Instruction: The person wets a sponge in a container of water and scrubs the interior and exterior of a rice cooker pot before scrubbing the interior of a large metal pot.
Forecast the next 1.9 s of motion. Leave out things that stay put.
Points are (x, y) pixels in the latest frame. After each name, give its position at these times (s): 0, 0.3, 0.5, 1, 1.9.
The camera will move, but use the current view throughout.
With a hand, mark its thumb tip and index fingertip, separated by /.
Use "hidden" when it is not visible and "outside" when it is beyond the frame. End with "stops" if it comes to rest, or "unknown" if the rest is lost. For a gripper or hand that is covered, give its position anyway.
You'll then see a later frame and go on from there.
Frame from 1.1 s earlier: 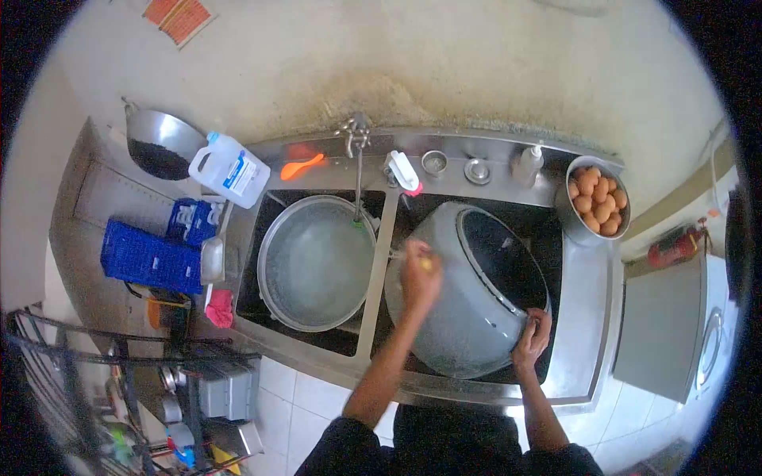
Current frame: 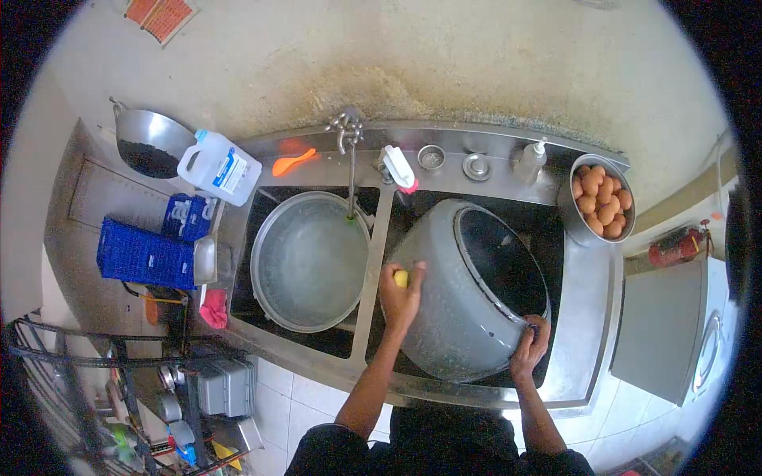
yellow sponge: (401, 278) (404, 284) (412, 276) (413, 319) hidden
left hand: (417, 267)/(404, 268) (415, 276)/(409, 267) (430, 275)/(430, 277) (407, 292)/(408, 294) (407, 251)/(403, 248)

